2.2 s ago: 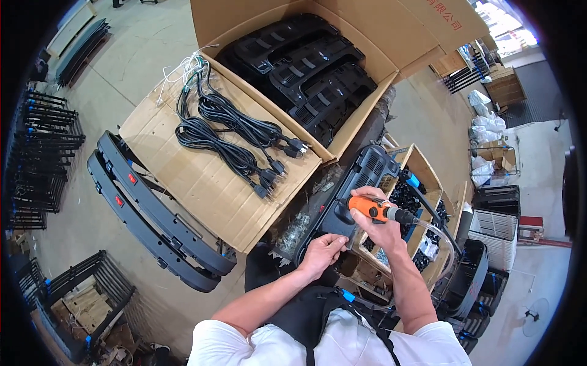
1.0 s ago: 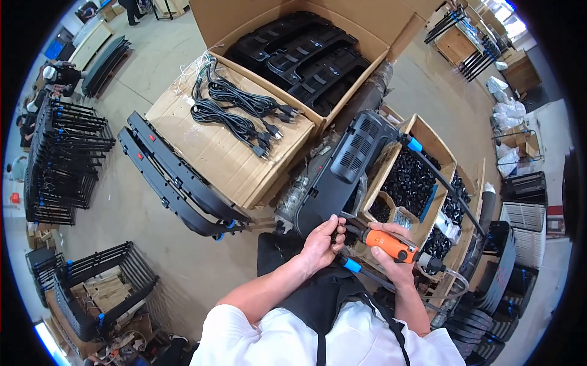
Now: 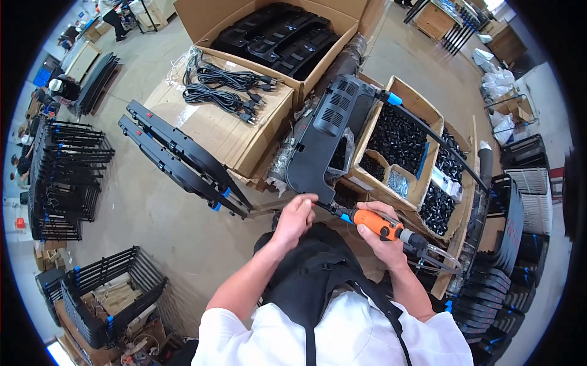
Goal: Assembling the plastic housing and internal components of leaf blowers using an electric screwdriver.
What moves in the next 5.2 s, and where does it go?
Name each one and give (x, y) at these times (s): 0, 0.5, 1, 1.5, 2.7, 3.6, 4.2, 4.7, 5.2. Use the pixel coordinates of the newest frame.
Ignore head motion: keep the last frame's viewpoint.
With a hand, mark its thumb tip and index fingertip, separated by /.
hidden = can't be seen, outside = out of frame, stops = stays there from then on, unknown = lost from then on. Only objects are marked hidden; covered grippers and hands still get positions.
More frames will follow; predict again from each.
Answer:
orange electric screwdriver: (379, 226) (368, 223) (354, 215) (350, 210) (348, 215) (325, 196) (334, 191) (335, 169) (316, 160)
handful of small black screws: hidden hidden hidden hidden (309, 217) (302, 210) (297, 204) (306, 190) (308, 202)
left hand: (311, 203)/(319, 201) (324, 187)/(325, 185) (324, 189)/(325, 186) (323, 186)/(321, 185) (307, 199)/(315, 202) (307, 205)/(317, 209) (295, 185)/(303, 190) (301, 174)/(314, 177) (308, 184)/(319, 187)
right hand: (361, 229)/(369, 206) (351, 225)/(358, 203) (339, 220)/(342, 198) (335, 218)/(334, 199) (330, 222)/(330, 198) (312, 205)/(309, 188) (316, 202)/(315, 176) (316, 178)/(320, 153) (302, 167)/(301, 148)

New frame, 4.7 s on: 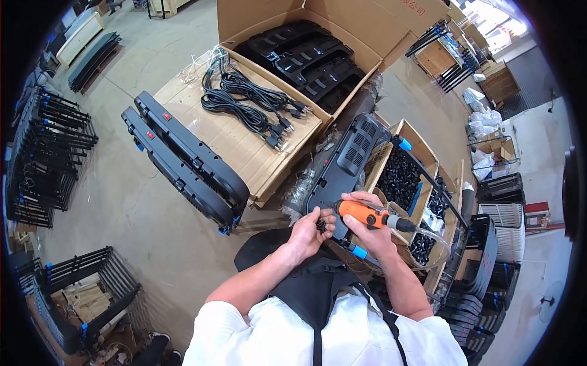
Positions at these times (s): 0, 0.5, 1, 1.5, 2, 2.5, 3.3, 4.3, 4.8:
orange electric screwdriver: (366, 214) (346, 202) (343, 194) (379, 220) (409, 215) (420, 197) (415, 129) (424, 134) (420, 130)
handful of small black screws: (321, 224) (323, 236) (316, 234) (313, 231) (344, 205) (370, 199) (369, 185) (379, 153) (379, 147)
left hand: (319, 208)/(330, 212) (324, 218)/(334, 222) (317, 219)/(327, 225) (318, 216)/(325, 218) (346, 187)/(352, 194) (368, 184)/(376, 190) (369, 173)/(375, 178) (376, 138)/(381, 142) (375, 133)/(382, 137)
right hand: (346, 220)/(353, 197) (330, 206)/(332, 188) (328, 203)/(328, 184) (360, 220)/(369, 201) (395, 216)/(401, 199) (410, 197)/(416, 182) (406, 130)/(408, 122) (413, 133)/(414, 122) (409, 130)/(411, 119)

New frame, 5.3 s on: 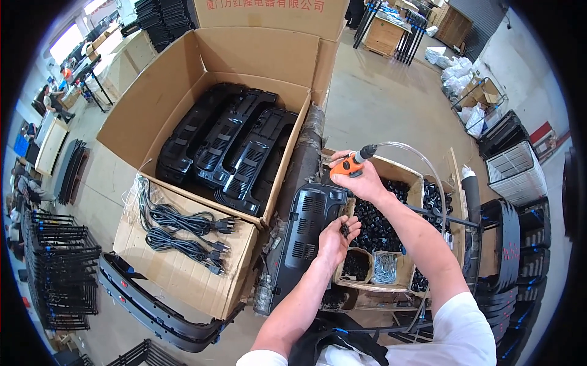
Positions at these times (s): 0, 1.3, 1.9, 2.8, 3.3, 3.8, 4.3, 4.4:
orange electric screwdriver: (349, 165) (348, 196) (331, 196) (314, 186) (355, 206) (432, 286) (449, 295) (447, 295)
handful of small black screws: (346, 230) (316, 220) (312, 218) (339, 274) (316, 283) (330, 302) hidden hidden
left hand: (337, 218)/(347, 217) (301, 206)/(311, 204) (298, 204)/(309, 203) (334, 260)/(343, 260) (314, 270)/(322, 271) (334, 292)/(339, 293) (354, 270)/(350, 270) (359, 247)/(355, 243)
right hand: (335, 178)/(336, 160) (331, 209)/(329, 183) (318, 209)/(316, 184) (302, 200)/(303, 185) (333, 212)/(344, 188) (420, 282)/(429, 267) (437, 292)/(443, 279) (434, 294)/(440, 281)

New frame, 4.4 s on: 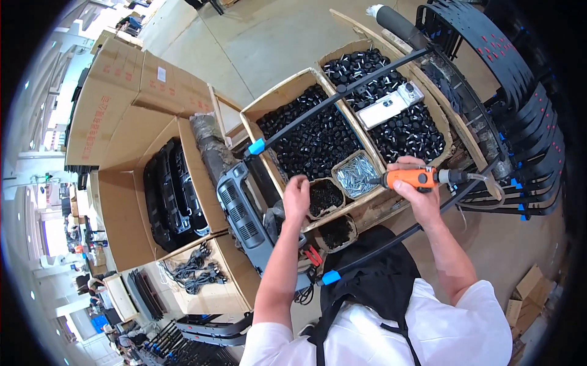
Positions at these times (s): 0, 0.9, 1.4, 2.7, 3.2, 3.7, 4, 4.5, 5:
orange electric screwdriver: (412, 178) (358, 151) (343, 149) (347, 155) stops
left hand: (308, 183)/(306, 180) (298, 158)/(292, 153) (293, 219)/(297, 214) (317, 218)/(317, 211) (317, 228)/(319, 225) (301, 234)/(303, 226) (297, 240)/(299, 234) (292, 248)/(295, 241) (280, 253)/(289, 250)
right hand: (399, 184)/(402, 160) (350, 160)/(353, 141) (349, 166)/(351, 165) (360, 171)/(358, 169) (347, 178)/(348, 176) (314, 226)/(314, 221) (308, 234)/(305, 229) (293, 243)/(289, 239) (283, 262)/(275, 256)

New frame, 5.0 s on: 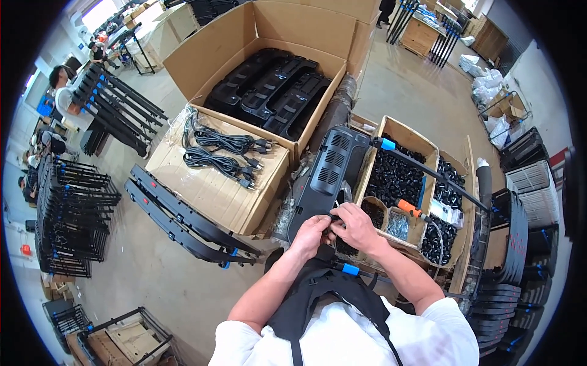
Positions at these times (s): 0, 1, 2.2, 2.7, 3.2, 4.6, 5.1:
left hand: (328, 217)/(335, 222) (303, 232)/(309, 228) (320, 216)/(331, 218) (313, 233)/(323, 232) (322, 234)/(331, 235) (356, 216)/(361, 221) (357, 209)/(362, 211)
right hand: (335, 225)/(336, 214) (322, 204)/(316, 202) (333, 172)/(334, 163) (326, 153)/(328, 146) (372, 193)/(372, 194) (361, 221)/(359, 220) (376, 211)/(373, 208)

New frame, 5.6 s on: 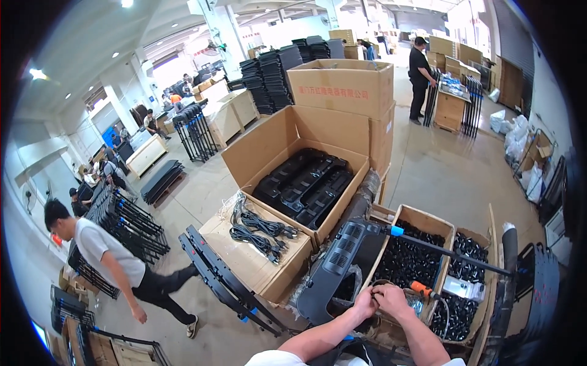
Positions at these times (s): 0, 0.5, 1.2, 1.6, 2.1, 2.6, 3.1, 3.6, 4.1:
orange electric screwdriver: (421, 289) (421, 289) (422, 287) (421, 287) (408, 269) (418, 282) (392, 279) (377, 276) (372, 262)
handful of small black screws: hidden hidden (352, 313) (352, 316) (349, 317) (348, 308) (352, 282) (343, 281) (345, 271)
left hand: (370, 286)/(379, 285) (369, 287)/(375, 286) (359, 301)/(362, 307) (358, 305)/(364, 306) (355, 306)/(362, 306) (351, 295)/(358, 297) (350, 267)/(357, 270) (340, 267)/(347, 269) (341, 259)/(350, 260)
right hand: (376, 295)/(374, 292) (371, 295)/(371, 289) (418, 286)/(414, 288) (419, 285)/(419, 289) (401, 272)/(411, 265) (407, 282)/(414, 274) (378, 281)/(389, 264) (363, 277)/(375, 262) (357, 264)/(370, 250)

